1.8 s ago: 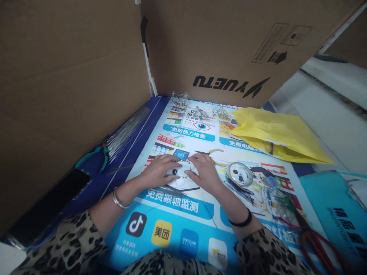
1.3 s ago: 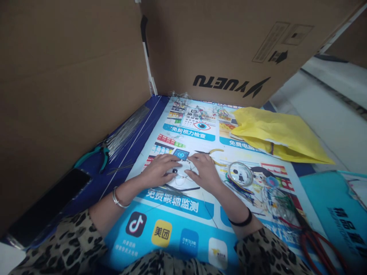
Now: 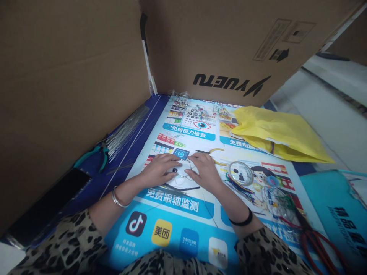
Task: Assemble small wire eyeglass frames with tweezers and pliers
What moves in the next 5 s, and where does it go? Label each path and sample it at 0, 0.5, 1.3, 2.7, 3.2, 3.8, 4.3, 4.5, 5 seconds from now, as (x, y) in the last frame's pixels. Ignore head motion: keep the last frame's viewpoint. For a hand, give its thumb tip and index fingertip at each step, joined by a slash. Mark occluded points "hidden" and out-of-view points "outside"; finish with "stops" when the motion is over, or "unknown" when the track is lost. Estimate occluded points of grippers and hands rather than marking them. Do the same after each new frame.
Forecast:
small silver wire eyeglass frame: (183, 169) (183, 169) (182, 161) (175, 168) (174, 163) (171, 159) (170, 156) (176, 160) (176, 162)
left hand: (176, 174)/(183, 166) (176, 174)/(183, 166) (159, 151)/(157, 162) (159, 180)/(156, 185) (160, 178)/(155, 183) (160, 181)/(156, 185) (158, 179)/(154, 184) (157, 179)/(155, 184) (154, 173)/(152, 180)
right hand: (187, 170)/(187, 158) (186, 171)/(187, 158) (204, 156)/(202, 154) (188, 160)/(184, 153) (189, 146)/(186, 140) (182, 139)/(179, 135) (182, 136)/(181, 128) (199, 142)/(197, 136) (205, 146)/(201, 142)

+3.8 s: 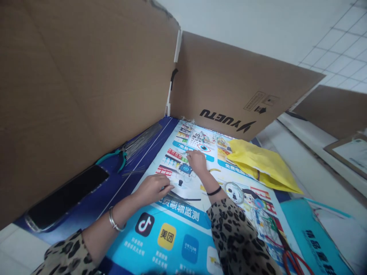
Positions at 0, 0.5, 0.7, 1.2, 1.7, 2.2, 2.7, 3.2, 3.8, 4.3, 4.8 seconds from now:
small silver wire eyeglass frame: (179, 171) (179, 168) (184, 172) (184, 174) (180, 171) (186, 165) (183, 165) (185, 165) (183, 164) stops
left hand: (172, 186)/(167, 190) (171, 184)/(166, 189) (170, 184)/(166, 189) (168, 179)/(163, 185) (169, 178)/(166, 182) (185, 166)/(186, 164) (182, 167)/(181, 169) (183, 167)/(181, 169) (183, 162)/(183, 164) (184, 162)/(182, 166) (183, 163)/(184, 160)
right hand: (188, 156)/(186, 152) (189, 153)/(188, 147) (202, 161)/(200, 156) (207, 164)/(204, 161) (190, 162)/(187, 163) (189, 161)/(186, 162) (187, 162)/(185, 163) (187, 161)/(186, 165) (185, 163)/(183, 164) (184, 164)/(181, 165) (186, 163)/(185, 165)

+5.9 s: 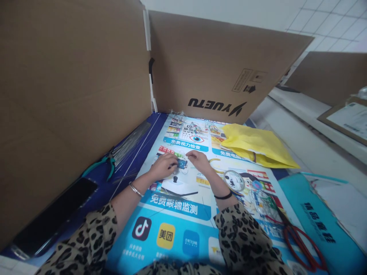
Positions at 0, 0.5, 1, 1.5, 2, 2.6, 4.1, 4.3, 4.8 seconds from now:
small silver wire eyeglass frame: (181, 159) (181, 161) (179, 161) (178, 160) (182, 165) (186, 165) (184, 169) stops
left hand: (175, 166)/(179, 165) (176, 167)/(177, 167) (174, 161)/(174, 162) (174, 160)/(174, 161) (177, 166)/(180, 167) (177, 167)/(180, 167) (176, 173)/(179, 172) stops
right hand: (190, 157)/(186, 156) (190, 161)/(187, 163) (185, 164)/(183, 162) (180, 164)/(178, 159) (184, 165)/(186, 168) (196, 164)/(193, 162) (191, 167)/(190, 165) (190, 168)/(187, 165) (190, 168)/(186, 166)

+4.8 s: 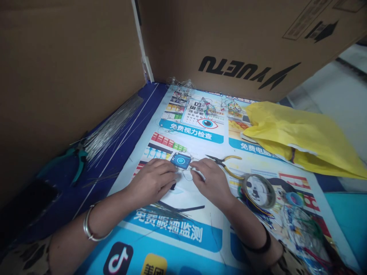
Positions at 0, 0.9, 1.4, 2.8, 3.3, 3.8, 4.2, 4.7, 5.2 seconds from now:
left hand: (174, 181)/(179, 180) (173, 181)/(178, 180) (174, 180)/(178, 179) (171, 175)/(178, 170) (172, 175)/(178, 169) (172, 174)/(175, 171) (169, 173)/(177, 170) (171, 178)/(182, 175) (169, 177)/(179, 176)
right hand: (194, 170)/(189, 166) (198, 172)/(193, 163) (200, 170)/(196, 171) (190, 170)/(187, 155) (191, 166)/(189, 152) (190, 165)/(192, 154) (193, 164)/(190, 154) (196, 162)/(192, 155) (200, 161)/(194, 154)

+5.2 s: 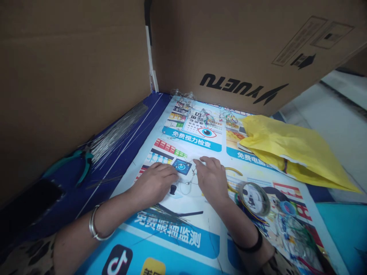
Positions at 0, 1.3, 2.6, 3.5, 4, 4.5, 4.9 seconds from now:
small silver wire eyeglass frame: (185, 183) (184, 179) (180, 180) stops
left hand: (171, 181)/(180, 181) (174, 173)/(175, 164) (173, 170)/(170, 173) (167, 161)/(172, 169) (170, 167)/(171, 173) stops
right hand: (199, 168)/(194, 160) (197, 167)/(196, 161) (195, 168)/(183, 174) (189, 173)/(185, 172) (192, 171)/(186, 170) (190, 175)/(186, 172) (190, 176)/(187, 172)

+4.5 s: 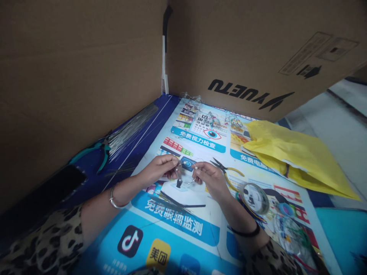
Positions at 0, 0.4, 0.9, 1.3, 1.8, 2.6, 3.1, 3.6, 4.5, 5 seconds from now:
yellow-handled needle-nose pliers: (228, 172) (228, 172) (228, 172) (228, 172) (228, 172) (228, 172) (225, 169) (221, 165) (217, 166) (215, 167)
left hand: (179, 162)/(178, 167) (179, 162)/(179, 167) (181, 169)/(182, 166) (182, 171)/(184, 167) (179, 167)/(181, 169) (180, 171)/(178, 174) (177, 166)/(177, 169) (177, 165)/(177, 168) (174, 168)/(176, 170) (176, 163)/(176, 166)
right hand: (196, 170)/(192, 168) (196, 171)/(193, 168) (193, 174)/(192, 168) (190, 175)/(187, 172) (190, 167)/(186, 165) (189, 169)/(184, 168) (227, 173)/(225, 160) (222, 166)/(219, 159) unknown

